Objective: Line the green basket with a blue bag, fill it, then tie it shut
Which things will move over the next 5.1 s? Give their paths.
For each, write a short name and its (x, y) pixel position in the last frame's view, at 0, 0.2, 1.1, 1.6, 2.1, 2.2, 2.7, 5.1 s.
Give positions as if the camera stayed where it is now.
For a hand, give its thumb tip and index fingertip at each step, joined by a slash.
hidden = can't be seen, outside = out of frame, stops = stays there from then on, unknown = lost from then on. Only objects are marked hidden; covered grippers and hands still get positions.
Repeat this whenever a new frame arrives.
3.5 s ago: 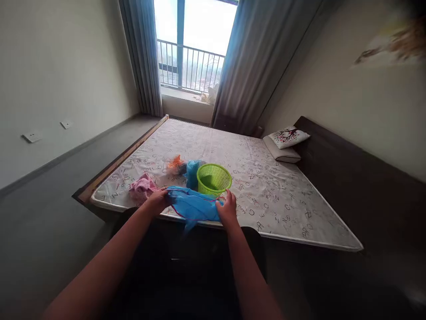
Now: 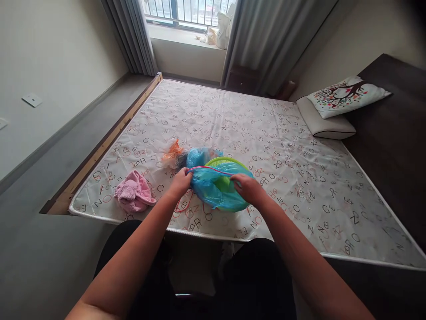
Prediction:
blue bag with red drawstring: (218, 186) (225, 189) (222, 202) (225, 212) (228, 214) (228, 213) (222, 214) (222, 227)
green plastic basket: (225, 183) (225, 183) (223, 201) (224, 210) (227, 212) (227, 212) (222, 210) (223, 223)
left hand: (193, 173)/(194, 174) (197, 180)/(196, 181) (203, 195)/(203, 189) (205, 202)/(204, 197) (204, 216)/(207, 219) (204, 216)/(205, 220) (194, 229)/(198, 229) (190, 208)/(188, 199)

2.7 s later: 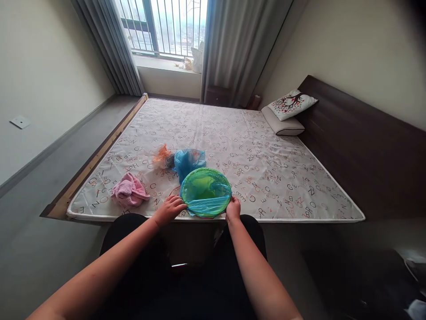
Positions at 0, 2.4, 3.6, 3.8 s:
left hand: (184, 208)/(187, 208) (179, 192)/(177, 188) unknown
right hand: (229, 193)/(226, 196) (222, 194)/(221, 190) (238, 192)/(233, 192) (238, 191)/(233, 192)

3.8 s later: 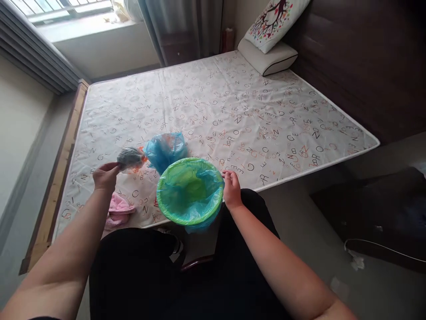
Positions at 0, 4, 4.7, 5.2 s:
blue bag with red drawstring: (190, 194) (200, 185) (184, 203) (176, 207)
green plastic basket: (190, 191) (203, 207) (177, 239) (158, 255)
right hand: (227, 173)/(223, 174) (217, 195)/(219, 187) (201, 212)/(212, 194) (189, 220)/(204, 198)

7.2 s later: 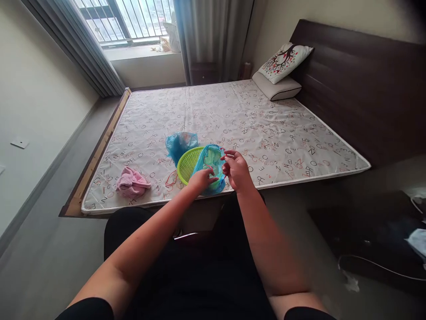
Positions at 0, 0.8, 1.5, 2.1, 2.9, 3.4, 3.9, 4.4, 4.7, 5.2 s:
blue bag with red drawstring: (211, 166) (203, 166) (199, 179) (201, 172) (203, 171) (200, 174) (198, 179) (197, 169) (197, 167) (198, 181)
left hand: (217, 180)/(214, 178) (146, 145)/(148, 141) (200, 151)/(199, 146) (188, 136)/(188, 141) (175, 129)/(173, 134) (164, 133)/(160, 133) (189, 148)/(189, 152) (140, 150)/(143, 158) (139, 152)/(141, 144) (181, 150)/(185, 163)
right hand: (224, 157)/(226, 153) (255, 144)/(259, 142) (195, 145)/(190, 145) (207, 152)/(211, 139) (186, 159)/(194, 146) (197, 170)/(195, 161) (195, 144)/(194, 146) (251, 137)/(249, 144) (246, 139)/(247, 128) (197, 154)/(193, 143)

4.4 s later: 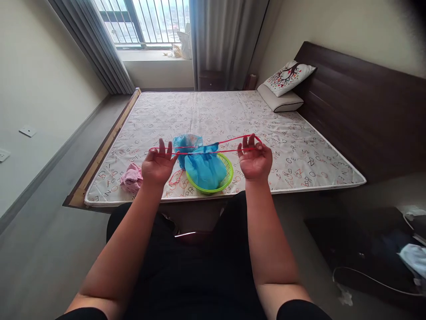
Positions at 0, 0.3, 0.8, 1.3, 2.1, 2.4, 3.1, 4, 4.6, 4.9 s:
blue bag with red drawstring: (206, 168) (206, 167) (207, 179) (204, 186) (203, 187) (209, 180) (203, 186) (208, 189) (208, 187) (207, 183)
left hand: (155, 147)/(158, 154) (153, 149)/(156, 141) (195, 149)/(197, 162) (199, 155)/(198, 181) (203, 161)/(195, 182) (201, 166)/(202, 168) (199, 162)/(199, 165) (213, 181)/(213, 184) (207, 175)/(204, 182) (203, 170)/(198, 172)
right hand: (259, 143)/(256, 149) (254, 145)/(254, 135) (208, 154)/(205, 144) (200, 173)/(204, 170) (202, 173)/(206, 176) (215, 159)/(216, 163) unknown

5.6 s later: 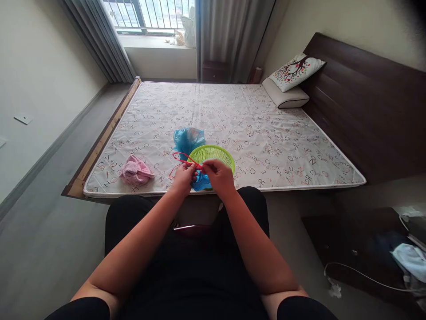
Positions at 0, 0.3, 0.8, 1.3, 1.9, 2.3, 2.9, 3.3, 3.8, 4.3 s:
blue bag with red drawstring: (202, 180) (204, 177) (207, 177) (212, 176) (207, 181) (208, 173) (210, 170) (205, 174) (203, 175) (212, 171)
left hand: (200, 161)/(194, 166) (199, 161)/(195, 165) (202, 164)/(199, 166) (206, 169)/(204, 173) (198, 165)/(197, 167) (189, 162)/(189, 164) (182, 155)/(183, 158) (183, 149)/(184, 156) (187, 151)/(186, 161) (191, 156)/(187, 166)
right hand: (202, 165)/(202, 166) (196, 172)/(196, 176) (198, 172)/(201, 165) (200, 173)/(197, 175) (204, 167)/(209, 162) (226, 157)/(230, 159) (237, 151)/(239, 152) (202, 171)/(206, 172) (198, 175)/(200, 177) (202, 178)/(202, 176)

